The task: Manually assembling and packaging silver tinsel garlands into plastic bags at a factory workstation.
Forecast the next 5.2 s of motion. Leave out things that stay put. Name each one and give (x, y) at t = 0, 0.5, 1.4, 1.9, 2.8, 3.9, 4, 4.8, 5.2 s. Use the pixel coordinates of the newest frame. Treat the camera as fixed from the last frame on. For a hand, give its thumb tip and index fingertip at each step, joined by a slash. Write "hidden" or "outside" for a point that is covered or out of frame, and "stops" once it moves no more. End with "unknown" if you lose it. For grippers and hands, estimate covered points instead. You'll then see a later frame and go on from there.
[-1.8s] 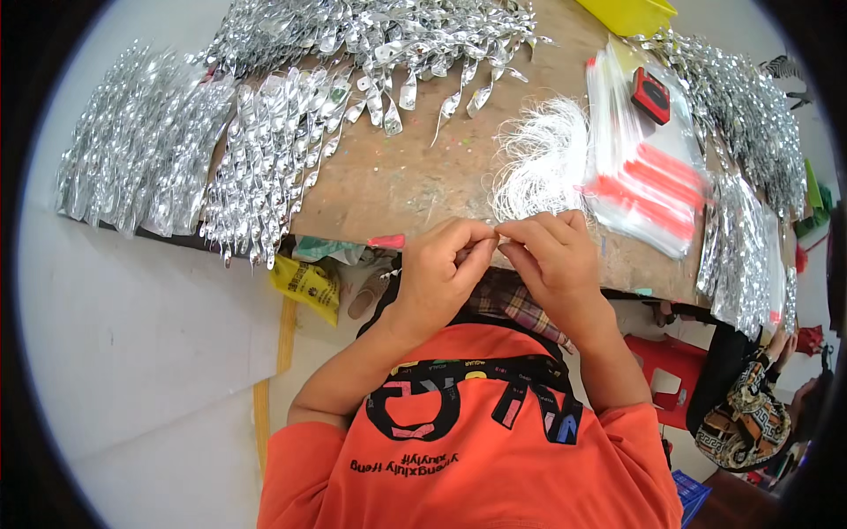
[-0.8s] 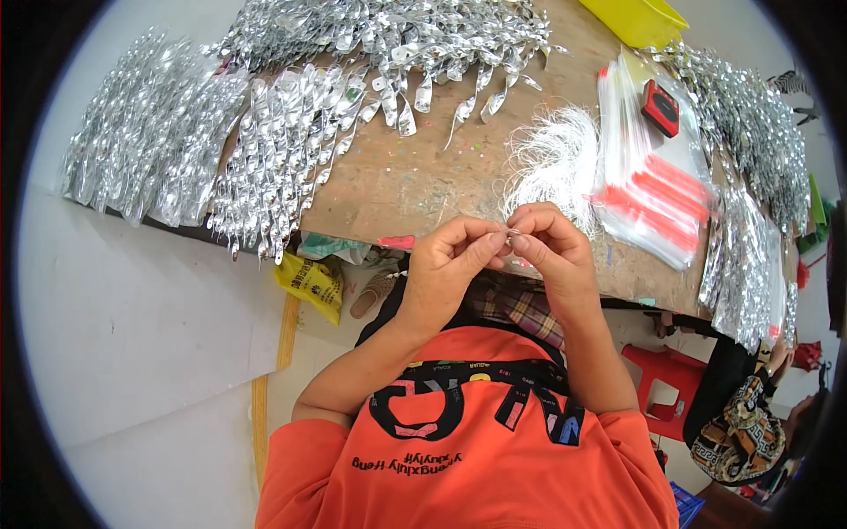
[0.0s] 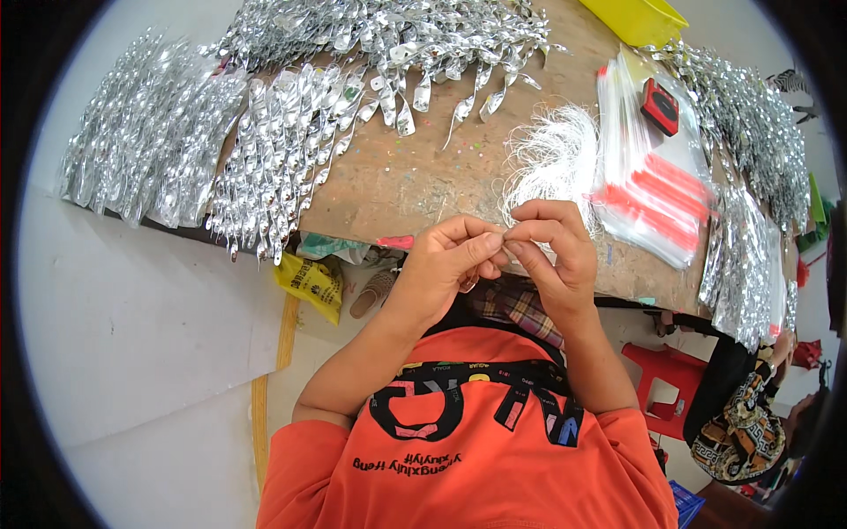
silver spiral strip: (467, 283) (466, 285) (463, 290) (459, 277) (453, 260) (470, 288) (469, 289) (455, 281) (462, 279)
thin white string: (503, 238) (502, 238) (490, 229) (505, 264) (478, 209) (516, 237) (516, 238) (501, 235) (513, 235)
left hand: (489, 233)/(495, 239) (494, 238)/(494, 237) (460, 234)/(470, 233) (503, 258)/(512, 256) (466, 205)/(468, 203) (500, 237)/(504, 231) (501, 238)/(504, 233) (485, 235)/(487, 230) (496, 235)/(497, 230)
right hand: (520, 240)/(520, 232) (513, 248)/(514, 237) (523, 241)/(521, 241) (648, 527)/outside (598, 494)/(560, 496) (531, 244)/(521, 227) (530, 245)/(522, 229) (510, 249)/(506, 232) (523, 241)/(524, 238)

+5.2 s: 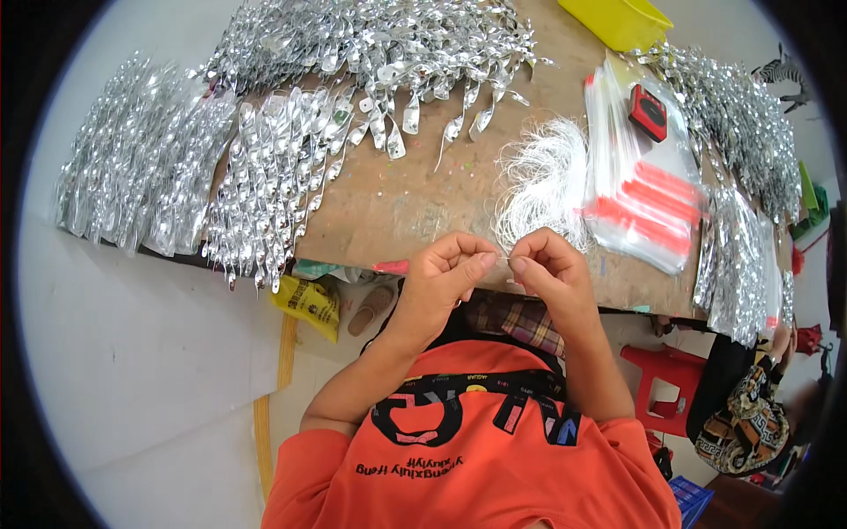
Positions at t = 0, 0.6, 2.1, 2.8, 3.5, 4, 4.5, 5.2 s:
silver spiral strip: (458, 303) (472, 310) (249, 212) hidden hidden hidden hidden hidden
thin white string: (506, 258) (573, 229) hidden hidden hidden hidden hidden hidden
silver spiral strip: hidden hidden hidden hidden (508, 91) (455, 213) (359, 262) (423, 241)
left hand: (489, 258)/(489, 253) (495, 323)/(510, 280) (286, 156)/(270, 138) (440, 215)/(439, 200) (430, 231)/(433, 217) (375, 197)/(393, 181) (332, 216)/(359, 206) (445, 251)/(447, 226)
right hand: (516, 263)/(517, 260) (618, 218)/(611, 223) (527, 244)/(523, 240) (556, 228)/(553, 218) (510, 104)/(512, 92) (549, 258)/(537, 254) (525, 216)/(524, 208) (508, 195)/(509, 197)

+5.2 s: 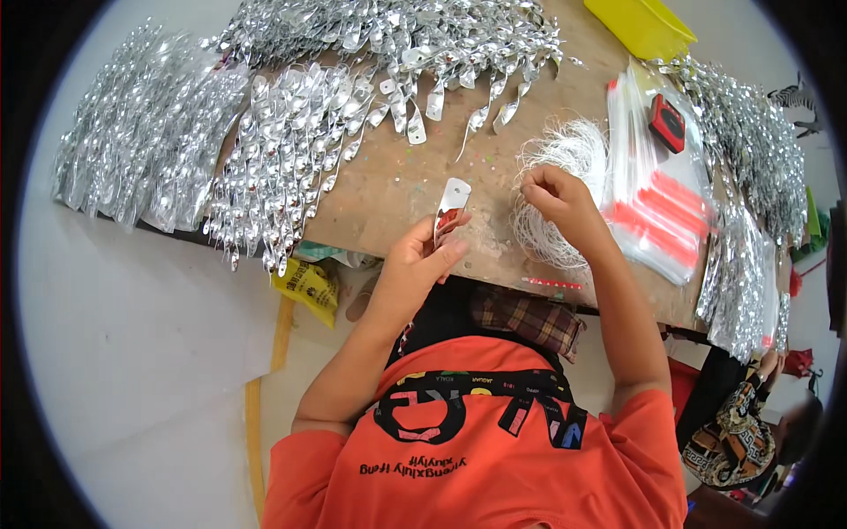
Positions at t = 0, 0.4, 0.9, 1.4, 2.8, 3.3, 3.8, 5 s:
silver spiral strip: (442, 231) (475, 222) (480, 227) (504, 228) (514, 241) (501, 259) (508, 277) (423, 281)
thin white string: (524, 192) (509, 223) (505, 238) (542, 237) (554, 221) (545, 227) (539, 256) (569, 233)
left hand: (465, 243)/(466, 218) (505, 232)/(504, 215) (502, 244)/(501, 244) (508, 252)/(514, 235) (527, 265)/(529, 239) (523, 273)/(525, 244) (522, 266)/(529, 232) (534, 264)/(552, 230)
right hand: (529, 191)/(530, 193) (523, 229)/(526, 226) (517, 246)/(515, 237) (564, 241)/(563, 237) (566, 225)/(569, 222) (554, 235)/(560, 232) (549, 255)/(550, 247) (584, 230)/(574, 224)

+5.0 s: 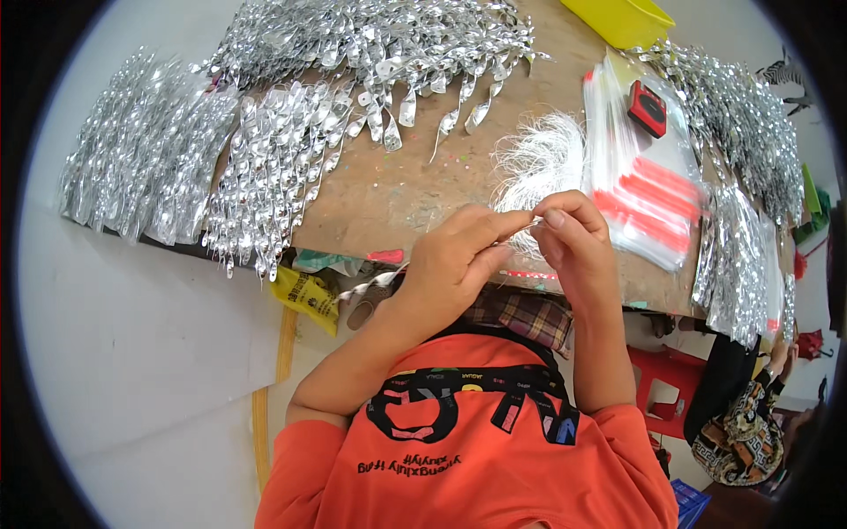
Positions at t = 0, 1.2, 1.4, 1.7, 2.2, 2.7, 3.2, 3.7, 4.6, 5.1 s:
silver spiral strip: (394, 276) (452, 304) (462, 306) (444, 302) (415, 296) (386, 289) (385, 288) (387, 289) hidden hidden
thin white string: (536, 221) (492, 269) (487, 259) (484, 263) (484, 257) (491, 256) (487, 255) (485, 252) (483, 253) (489, 258)
left hand: (503, 254)/(519, 219) (470, 324)/(483, 299) (481, 286)/(488, 273) (470, 273)/(471, 268) (477, 265)/(477, 261) stops
right hand: (550, 216)/(540, 211) (518, 233)/(509, 237) (504, 246)/(495, 250) (503, 247)/(494, 244) (495, 258)/(492, 251) (500, 254)/(498, 245) (494, 260)/(495, 253) (502, 256)/(498, 244) (499, 254)/(496, 248) (506, 262)/(503, 253)

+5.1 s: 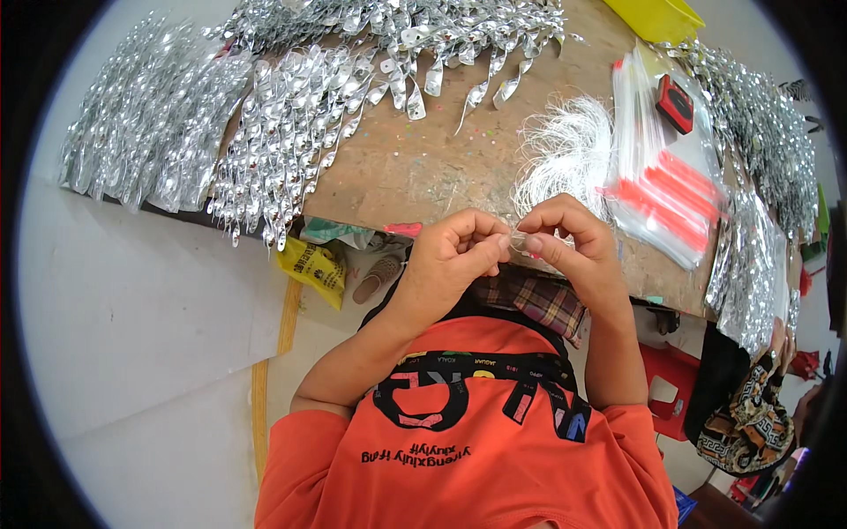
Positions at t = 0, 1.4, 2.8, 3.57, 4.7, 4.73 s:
right hand: (534, 243)/(531, 234) (531, 221)/(534, 213) (521, 235)/(520, 228) (516, 245)/(515, 236) stops

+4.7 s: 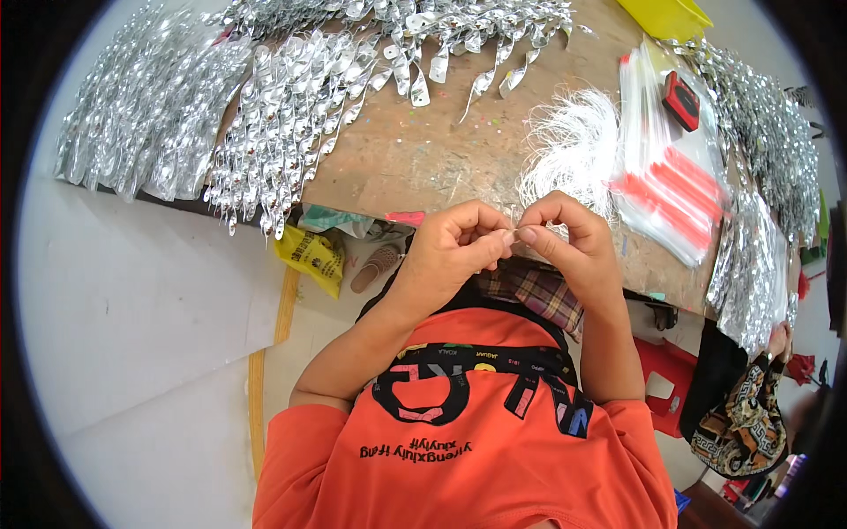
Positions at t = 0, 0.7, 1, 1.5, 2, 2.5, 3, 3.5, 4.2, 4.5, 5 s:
silver spiral strip: hidden (400, 249) (468, 269) (468, 270) (468, 268) (469, 267) (401, 259) hidden hidden hidden hidden
thin white string: (515, 231) (507, 224) (510, 226) (515, 224) (514, 226) (513, 224) (516, 219) (508, 210) (524, 221) stops
left hand: (509, 237)/(510, 236) (499, 232)/(492, 227) (503, 231)/(505, 229) (504, 229)/(508, 229) (501, 225)/(505, 224) (499, 223)/(504, 222) (502, 231)/(504, 223) (495, 226)/(500, 219) (506, 244)/(509, 238) (496, 234)/(500, 231) (494, 226)/(497, 222)
right hand: (528, 235)/(526, 226) (521, 228)/(524, 223) (527, 228)/(527, 222) (527, 229)/(528, 226) (533, 227)/(535, 219) (523, 231)/(525, 222) (536, 225)/(536, 222) (523, 233)/(517, 199) (534, 196)/(536, 200) (545, 208)/(531, 203) (516, 235)/(512, 212)

